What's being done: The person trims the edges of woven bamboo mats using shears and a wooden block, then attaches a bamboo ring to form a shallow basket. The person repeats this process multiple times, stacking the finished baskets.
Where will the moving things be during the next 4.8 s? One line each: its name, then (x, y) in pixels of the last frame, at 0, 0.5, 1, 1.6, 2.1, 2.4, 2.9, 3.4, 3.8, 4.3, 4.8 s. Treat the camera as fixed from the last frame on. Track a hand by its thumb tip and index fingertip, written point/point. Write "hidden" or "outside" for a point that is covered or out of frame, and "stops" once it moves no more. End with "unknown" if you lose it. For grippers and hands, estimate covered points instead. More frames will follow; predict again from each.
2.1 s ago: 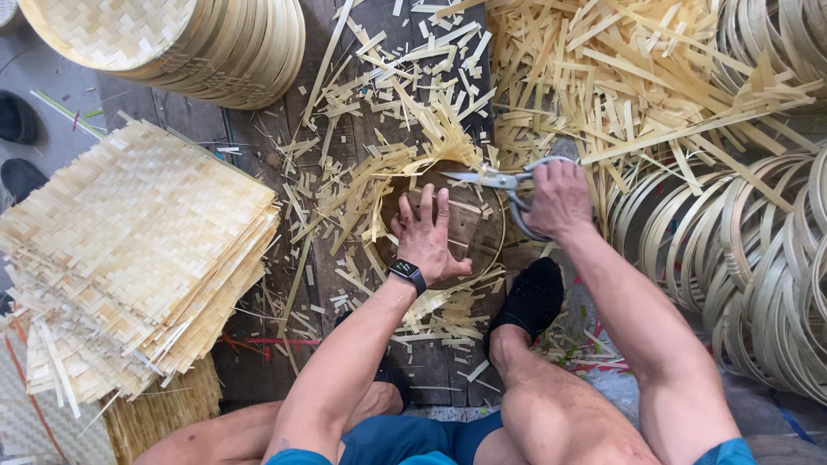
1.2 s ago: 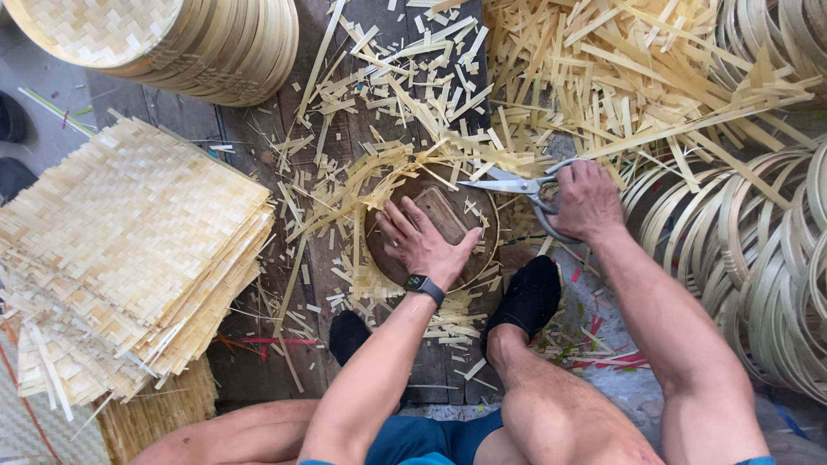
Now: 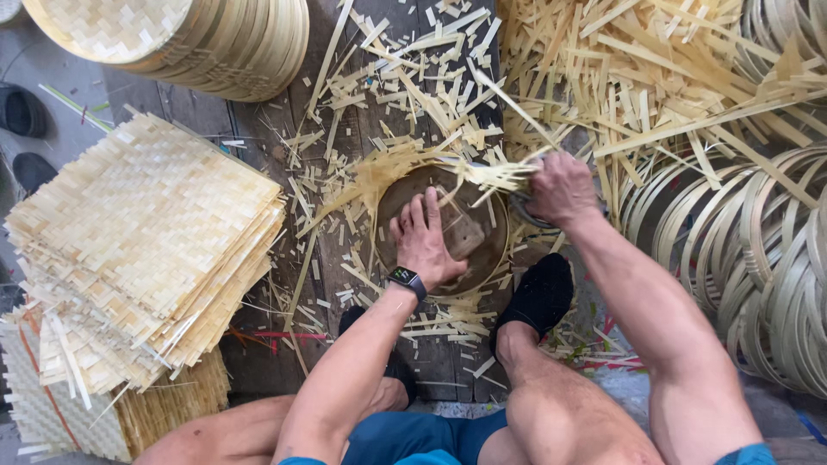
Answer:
metal shears: (519, 194) (499, 176) (511, 177) (507, 178) (505, 182) (509, 170) (611, 143) (612, 159) stops
left hand: (463, 264)/(427, 183) (464, 267)/(432, 184) (463, 261)/(423, 183) (466, 276)/(428, 192) (445, 288)/(449, 198) (438, 287)/(454, 202) (433, 190)/(403, 165) (473, 170)/(474, 161) (426, 164)/(416, 166) (403, 183)/(397, 179) (388, 223)/(382, 229)
right hand: (534, 170)/(547, 171) (552, 176)/(560, 183) (547, 167)/(561, 169) (537, 184)/(557, 175) (541, 177)/(552, 173) (544, 184)/(552, 183) (590, 201)/(595, 191) (512, 213)/(519, 214) (515, 229)/(525, 226) (510, 232)/(519, 231) (513, 220)/(520, 224)

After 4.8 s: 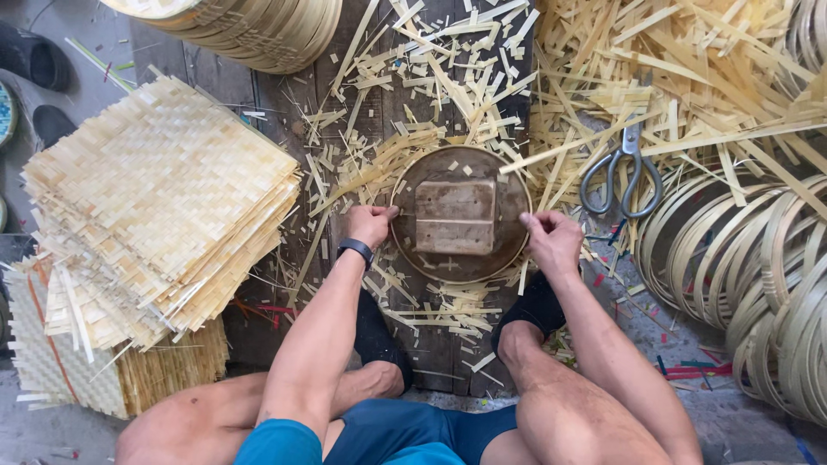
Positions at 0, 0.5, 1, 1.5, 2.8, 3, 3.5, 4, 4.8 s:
round wooden mold with block handle: (459, 214) (466, 201) (465, 194) (467, 173) (470, 209) stops
shallow round bamboo basket: (460, 214) (467, 201) (468, 194) (438, 164) (442, 195) (457, 192) (459, 145) outside outside
left hand: (396, 209)/(390, 214) (427, 254)/(427, 256) (426, 242)/(426, 248) (417, 214)/(411, 183) (370, 134)/(388, 142) (403, 125)/(382, 116) (461, 232)/(478, 207) (168, 0)/outside (194, 21)/outside
right hand: (523, 214)/(530, 219) (527, 228)/(534, 230) (512, 219)/(544, 172) (443, 206)/(521, 134) (542, 239)/(544, 241) (539, 246)/(546, 244) stops

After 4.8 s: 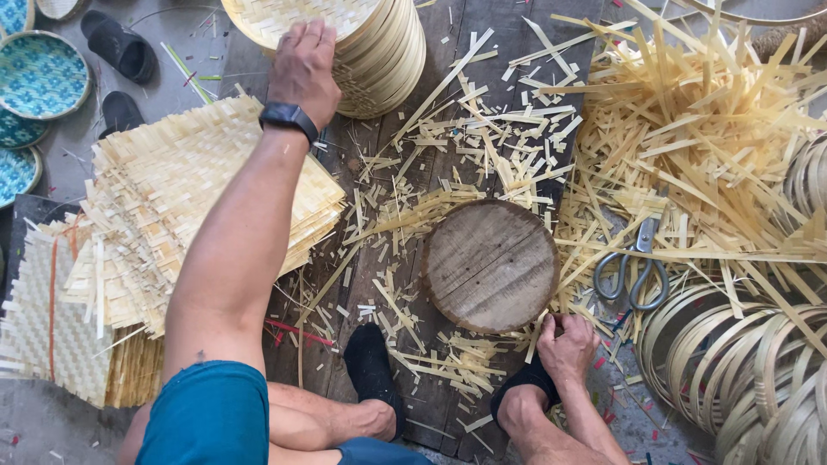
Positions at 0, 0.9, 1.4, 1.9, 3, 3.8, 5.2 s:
shallow round bamboo basket: (302, 10) hidden hidden hidden hidden outside outside
square woven bamboo mat: (207, 178) (218, 176) (244, 179) (495, 254) (478, 250) (494, 253) (494, 253)
thin bamboo ring: hidden hidden hidden hidden hidden outside (494, 244)
left hand: (320, 59)/(329, 20) (256, 220)/(255, 223) (280, 212)/(285, 213) (473, 351)/(493, 320) (425, 256)/(411, 250) (674, 423)/(685, 335) (417, 226)/(416, 218)
right hand: (548, 318)/(553, 318) (550, 319)/(556, 322) (552, 320)/(557, 320) (560, 288)/(566, 282) outside outside (574, 261)/(582, 250)

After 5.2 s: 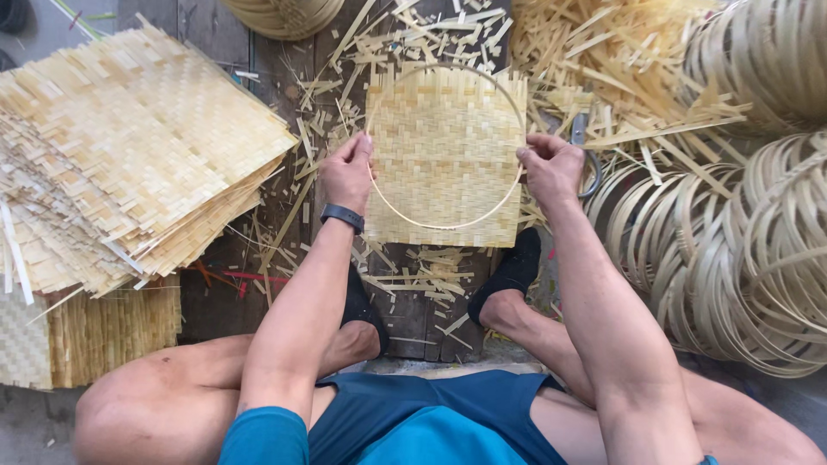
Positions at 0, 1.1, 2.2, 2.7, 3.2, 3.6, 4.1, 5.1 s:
square woven bamboo mat: (446, 158) (446, 158) (452, 132) (458, 152) (449, 163) (437, 173) (433, 179) (437, 185)
thin bamboo ring: (446, 146) (443, 163) (442, 166) (449, 168) (442, 174) (431, 183) (429, 187) (438, 187)
left hand: (367, 139)/(365, 133) (377, 159)/(372, 153) (441, 105)/(436, 84) (456, 89)/(450, 90) (457, 94)/(449, 97) (448, 99)/(426, 119) (443, 104)/(427, 117) (389, 135)/(378, 152)
right hand: (520, 149)/(525, 139) (510, 165)/(517, 155) (420, 233)/(425, 170) (417, 226)/(422, 179) (465, 111)/(472, 95) (480, 89)/(479, 98) (493, 109)/(489, 137) (401, 101)/(419, 105)

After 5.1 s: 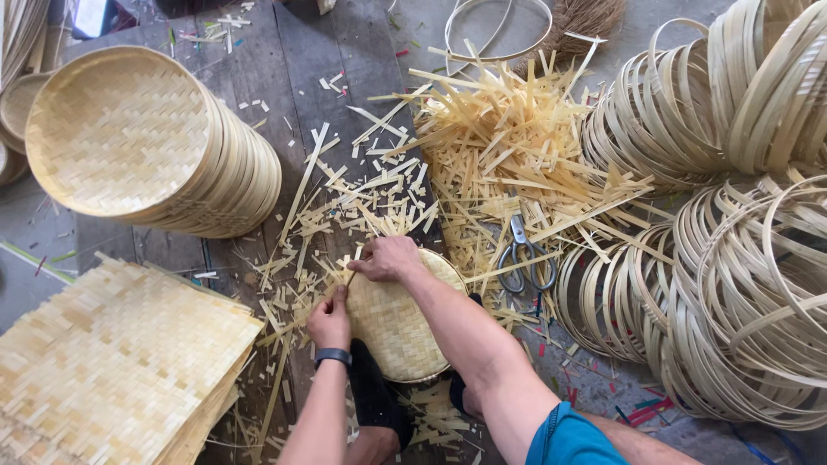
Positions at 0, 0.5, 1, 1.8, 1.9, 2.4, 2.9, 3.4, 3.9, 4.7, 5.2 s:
metal shears: (522, 251) (522, 251) (522, 251) (522, 251) (522, 251) (522, 251) (522, 251) (510, 237) (516, 274) (494, 279) (485, 267)
round wooden mold with block handle: hidden hidden hidden hidden hidden (404, 312) (404, 293) (417, 297) stops
square woven bamboo mat: (403, 315) (400, 314) (402, 317) (389, 308) (384, 284) (404, 311) (405, 293) (417, 294) stops
thin bamboo ring: (406, 315) (403, 313) (402, 317) (389, 309) (385, 290) hidden hidden hidden hidden hidden hidden
left hand: (343, 290)/(338, 305) (334, 302)/(340, 316) (331, 335)/(322, 338) (308, 315)/(325, 306) (288, 314)/(307, 308) (326, 314)/(331, 308) (312, 312)/(300, 309) (437, 313)/(379, 288) (446, 324)/(386, 267) (443, 330)/(399, 271) (431, 340)/(406, 268)
right hand: (342, 267)/(362, 258) (339, 280)/(383, 269) (512, 290)/(536, 271) (443, 278)/(453, 282) (473, 259)/(464, 270) (443, 296)/(468, 261) (404, 339)/(404, 270) (492, 262)/(504, 253) (520, 301)/(521, 298) (498, 286)/(519, 283) (490, 277)/(509, 268)

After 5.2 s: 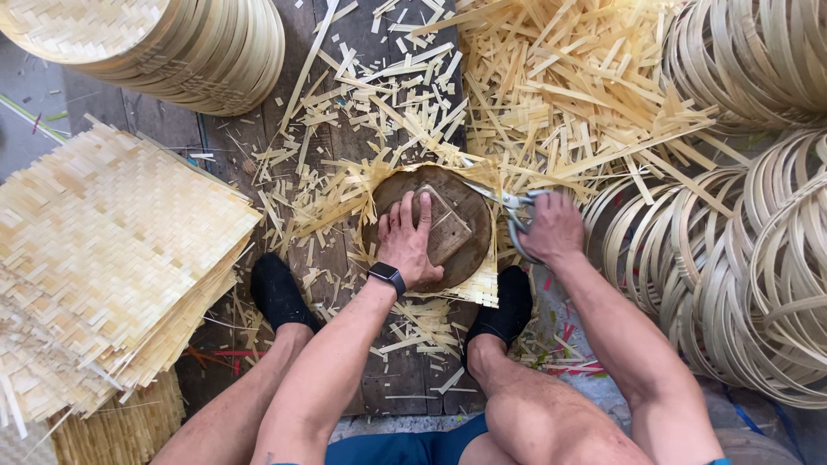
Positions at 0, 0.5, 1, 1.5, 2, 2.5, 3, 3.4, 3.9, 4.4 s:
metal shears: (514, 203) (492, 204) (474, 191) (478, 192) (470, 190) (470, 189) (467, 196) (468, 194) (465, 199) (454, 195)
round wooden mold with block handle: (429, 227) (426, 233) (422, 234) (418, 238) (417, 240) (410, 243) stops
square woven bamboo mat: (429, 227) (426, 236) (422, 234) (418, 238) (417, 240) (407, 243) stops
left hand: (438, 273)/(423, 191) (420, 283)/(431, 202) (455, 252)/(384, 204) (442, 271)/(399, 198) (424, 285)/(415, 201) (445, 249)/(371, 209) (439, 273)/(389, 202) (426, 288)/(409, 204) (450, 254)/(395, 206) (443, 277)/(420, 211)
right hand: (517, 216)/(543, 209) (498, 214)/(526, 194) (492, 208)/(518, 182) (496, 209)/(513, 189) (493, 198)/(510, 185) (492, 209)/(509, 192) (494, 195)/(506, 188) (499, 207)/(505, 184) (494, 214)/(501, 185) (495, 208)/(505, 199)

